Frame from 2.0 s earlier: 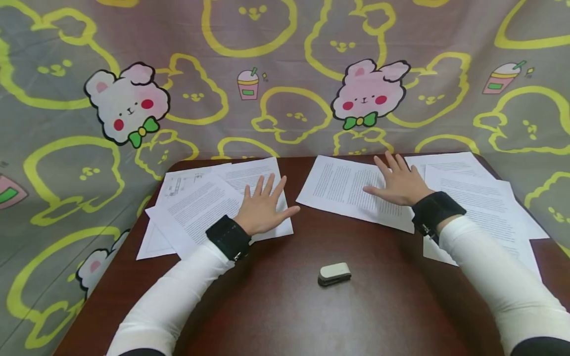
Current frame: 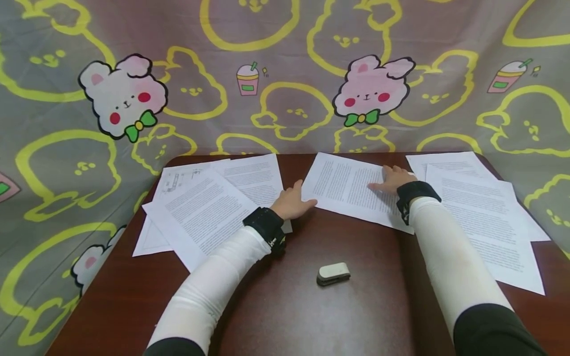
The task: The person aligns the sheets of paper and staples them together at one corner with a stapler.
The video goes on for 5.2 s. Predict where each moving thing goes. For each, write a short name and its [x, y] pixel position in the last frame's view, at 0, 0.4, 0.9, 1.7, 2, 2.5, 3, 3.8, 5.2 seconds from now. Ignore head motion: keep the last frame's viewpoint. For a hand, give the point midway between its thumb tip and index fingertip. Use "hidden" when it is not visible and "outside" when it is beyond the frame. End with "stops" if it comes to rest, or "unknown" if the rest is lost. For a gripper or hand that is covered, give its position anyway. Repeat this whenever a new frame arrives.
printed sheet of paper: [357, 189] [357, 189] [353, 190] [349, 196] [348, 197] [349, 199] [345, 198] [335, 201] [335, 203]
left hand: [296, 190] [294, 185] [290, 187] [314, 200] [309, 202] [301, 204] [294, 199] [285, 187] [282, 190]
right hand: [360, 177] [361, 178] [357, 179] [355, 185] [359, 184] [358, 179] [356, 177] [350, 189] [352, 197]

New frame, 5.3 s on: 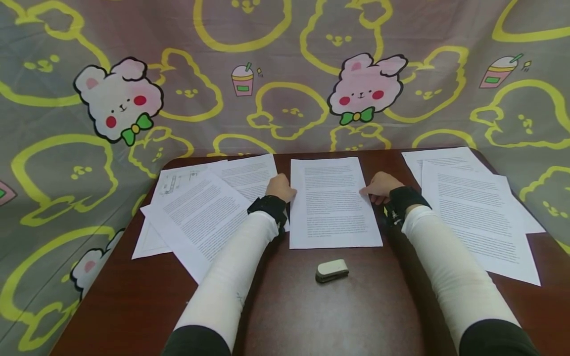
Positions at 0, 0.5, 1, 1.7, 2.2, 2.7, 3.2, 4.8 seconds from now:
printed sheet of paper: [472, 216] [472, 216] [472, 216] [472, 216] [472, 216] [472, 216] [470, 216] [456, 198]
left hand: [279, 189] [281, 182] [286, 180] [300, 187] [314, 190] [332, 191] [339, 192] [374, 192]
right hand: [350, 195] [350, 192] [367, 184] [421, 195] [468, 217] [481, 226] [480, 229] [489, 212]

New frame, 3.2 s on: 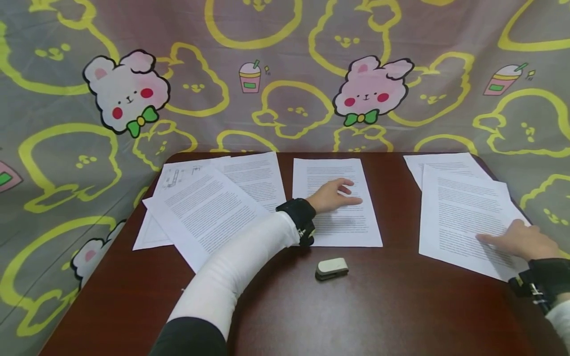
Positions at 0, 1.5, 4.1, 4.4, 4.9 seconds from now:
printed sheet of paper: [470, 220] [458, 202] [416, 189] [399, 189] [371, 191]
left hand: [342, 192] [376, 193] [359, 198] [345, 199] [319, 198]
right hand: [480, 233] [489, 217] [436, 197] [421, 196] [392, 195]

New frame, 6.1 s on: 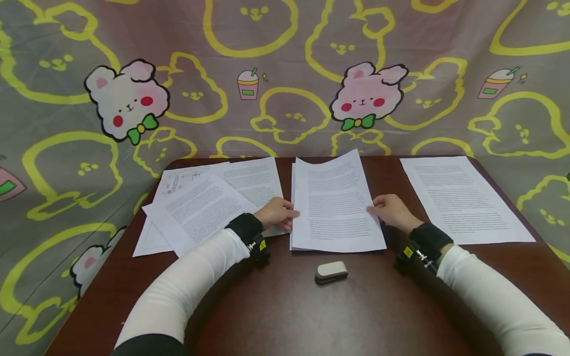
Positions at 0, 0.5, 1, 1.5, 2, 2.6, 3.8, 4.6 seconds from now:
left hand: [287, 211] [285, 214] [284, 216] [283, 217] [281, 217] [282, 213] [312, 196] [323, 188]
right hand: [354, 207] [352, 208] [352, 209] [352, 212] [353, 213] [354, 212] [387, 190] [434, 190]

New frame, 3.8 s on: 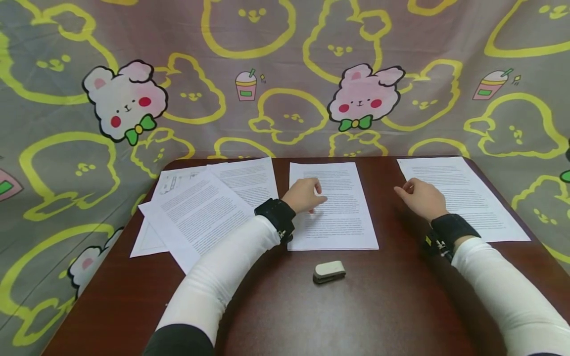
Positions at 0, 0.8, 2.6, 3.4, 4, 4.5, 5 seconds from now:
printed sheet of paper: [458, 198] [458, 198] [455, 198] hidden hidden [437, 184] [423, 181]
left hand: [310, 196] [320, 188] [338, 182] [348, 183] [356, 184] [365, 190] [374, 191]
right hand: [384, 190] [430, 190] [468, 209] unknown

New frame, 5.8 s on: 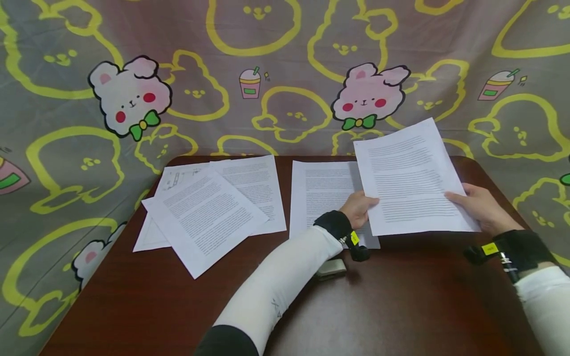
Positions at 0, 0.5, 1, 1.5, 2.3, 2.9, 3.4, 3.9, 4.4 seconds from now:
printed sheet of paper: [410, 181] [392, 186] [370, 186] [354, 189] [337, 198] [332, 203] stops
left hand: [366, 194] [346, 197] [325, 197] [309, 198] [294, 204] [289, 212] [287, 215] stops
right hand: [427, 190] [407, 194] [386, 197] [368, 199] [352, 208] [349, 211] [350, 213] [350, 215] [351, 218]

